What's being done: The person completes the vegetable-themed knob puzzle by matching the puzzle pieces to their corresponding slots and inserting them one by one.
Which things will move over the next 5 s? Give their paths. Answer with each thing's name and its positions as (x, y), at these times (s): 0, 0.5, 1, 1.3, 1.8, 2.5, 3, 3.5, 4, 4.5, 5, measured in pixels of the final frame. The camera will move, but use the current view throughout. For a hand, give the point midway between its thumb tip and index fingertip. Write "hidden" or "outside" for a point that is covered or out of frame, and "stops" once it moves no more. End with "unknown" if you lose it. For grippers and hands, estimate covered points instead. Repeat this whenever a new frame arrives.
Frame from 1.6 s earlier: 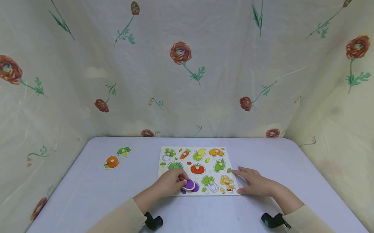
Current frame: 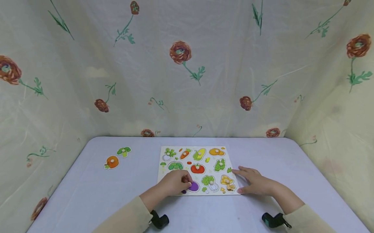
green broccoli puzzle piece: (124, 152) (124, 152) (124, 152) (124, 152) (124, 152) (124, 151) (125, 151) (133, 152) (147, 157) (160, 163) (171, 165)
left hand: (198, 180) (186, 165) (159, 147) (147, 143) (138, 144) (137, 148) (137, 148) (144, 148) (156, 153) (169, 159) (179, 160)

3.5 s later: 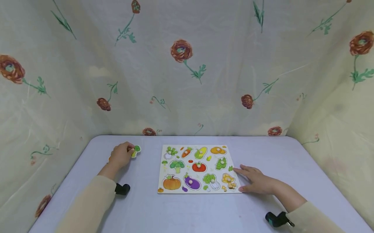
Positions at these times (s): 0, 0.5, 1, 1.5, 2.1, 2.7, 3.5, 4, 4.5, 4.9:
green broccoli puzzle piece: (134, 151) (148, 155) (162, 161) (172, 163) (177, 165) stops
left hand: (145, 147) (158, 152) (171, 157) (180, 159) (186, 160) (186, 161) (175, 159) (160, 153) (139, 152) (130, 153)

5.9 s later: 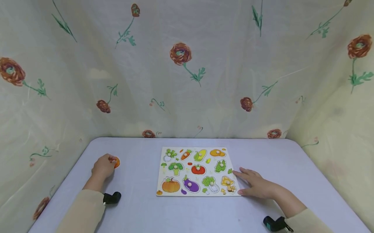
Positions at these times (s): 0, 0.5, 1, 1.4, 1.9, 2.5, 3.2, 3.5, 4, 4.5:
orange pumpkin puzzle piece: (113, 162) (114, 162) (125, 163) (144, 170) (157, 177) (165, 184) (168, 183) (171, 186) stops
left hand: (127, 158) (127, 157) (139, 158) (156, 166) (168, 172) (176, 178) stops

